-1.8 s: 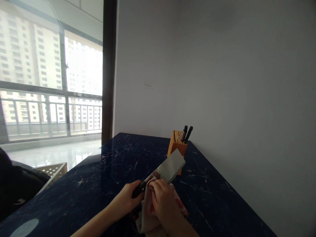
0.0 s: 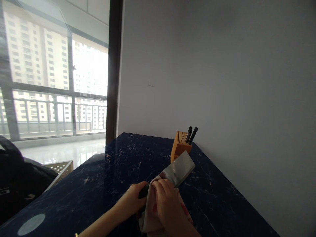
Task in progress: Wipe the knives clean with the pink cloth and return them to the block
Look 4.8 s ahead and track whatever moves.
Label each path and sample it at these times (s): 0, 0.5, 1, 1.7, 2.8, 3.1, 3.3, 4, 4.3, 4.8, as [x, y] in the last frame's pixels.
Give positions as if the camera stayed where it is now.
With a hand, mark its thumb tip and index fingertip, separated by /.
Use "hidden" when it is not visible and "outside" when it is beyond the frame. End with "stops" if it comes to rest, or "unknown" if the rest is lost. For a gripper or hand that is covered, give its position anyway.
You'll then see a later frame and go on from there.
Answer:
right hand: [160, 193]/[152, 183] [161, 193]/[152, 182] [160, 194]/[153, 190] [160, 192]/[154, 193] [162, 194]/[156, 194] [161, 194]/[155, 193] [161, 193]/[154, 192] [161, 192]/[154, 192] [162, 193]/[155, 193] [160, 191]/[154, 191]

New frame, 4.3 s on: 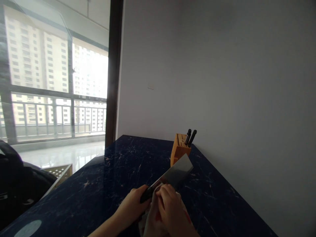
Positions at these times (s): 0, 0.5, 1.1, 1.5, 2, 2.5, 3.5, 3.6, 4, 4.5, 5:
right hand: [162, 195]/[155, 196] [161, 194]/[154, 194] [160, 195]/[153, 189] [161, 197]/[154, 196] [160, 197]/[152, 194] [161, 197]/[153, 191] [160, 193]/[153, 185] [160, 194]/[153, 186] [160, 194]/[152, 187] [161, 196]/[154, 191] [161, 197]/[153, 190]

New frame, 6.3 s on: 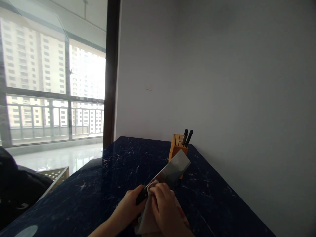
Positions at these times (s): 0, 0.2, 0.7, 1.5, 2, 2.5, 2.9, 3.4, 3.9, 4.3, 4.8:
steel cleaver with black handle: [167, 174] [165, 172] [162, 170] [160, 168] [159, 169] [163, 170] [166, 172] stops
left hand: [147, 197]/[147, 198] [149, 194]/[147, 197] [149, 193]/[146, 197] [148, 190]/[145, 195] [147, 191]/[146, 196] [148, 193]/[147, 198] [148, 197]/[148, 200] stops
right hand: [156, 197]/[149, 193] [161, 196]/[154, 191] [161, 194]/[154, 190] [164, 197]/[157, 193] [164, 197]/[158, 191] [159, 196]/[151, 191] [157, 193]/[150, 186] [155, 194]/[147, 187] [157, 195]/[148, 192] stops

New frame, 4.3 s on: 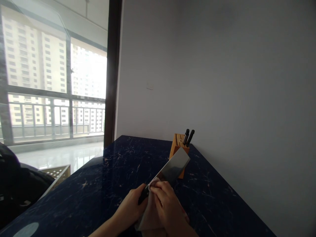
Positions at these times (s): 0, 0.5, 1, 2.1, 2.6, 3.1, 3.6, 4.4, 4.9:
steel cleaver with black handle: [168, 173] [169, 173] [163, 169] [167, 179] [167, 178] [166, 175] [168, 175] [162, 171] [164, 172]
pink patterned cloth: [155, 212] [155, 212] [155, 213] [178, 203] [178, 202] [175, 207] [161, 212] [162, 211] [168, 207]
right hand: [157, 194]/[148, 190] [158, 195]/[149, 192] [160, 198]/[153, 195] [190, 171]/[189, 168] [185, 175]/[183, 171] [170, 188]/[166, 186] [157, 192]/[151, 187] [162, 196]/[154, 194] [177, 177]/[173, 173]

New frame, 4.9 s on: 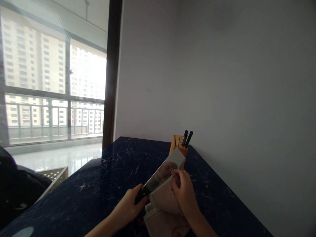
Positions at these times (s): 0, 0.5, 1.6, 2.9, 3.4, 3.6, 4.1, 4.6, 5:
steel cleaver with black handle: [162, 173] [167, 175] [164, 177] [149, 163] [131, 159] [133, 160] [145, 162] [155, 170] [156, 173]
pink patterned cloth: [167, 208] [160, 211] [175, 204] [172, 208] [170, 208] [171, 209] [170, 201] [164, 204] [163, 206]
left hand: [149, 195]/[146, 200] [149, 199]/[148, 201] [149, 197]/[146, 201] [142, 188]/[141, 189] [142, 183]/[140, 182] [141, 183]/[138, 183] [145, 186]/[142, 179] [145, 195]/[146, 188] [144, 196]/[147, 191]
right hand: [176, 178]/[172, 174] [161, 192]/[154, 187] [182, 174]/[181, 170] [171, 188]/[165, 184] [170, 189]/[164, 185] [170, 188]/[164, 185] [170, 186]/[165, 183] [166, 191]/[158, 187] [164, 194]/[158, 192]

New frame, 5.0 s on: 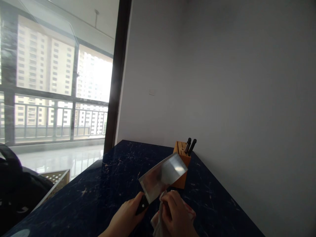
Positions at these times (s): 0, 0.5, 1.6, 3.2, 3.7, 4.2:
steel cleaver with black handle: [159, 182] [156, 182] [163, 190] [162, 186] stops
pink patterned cloth: [165, 218] [165, 220] [165, 223] stops
left hand: [146, 206]/[149, 201] [143, 206]/[144, 208] [146, 216]/[147, 214] [144, 215]/[146, 210] stops
right hand: [167, 205]/[161, 203] [166, 211]/[161, 211] [163, 204]/[158, 201] [155, 210]/[147, 207] [156, 210]/[148, 208] [159, 216]/[151, 211]

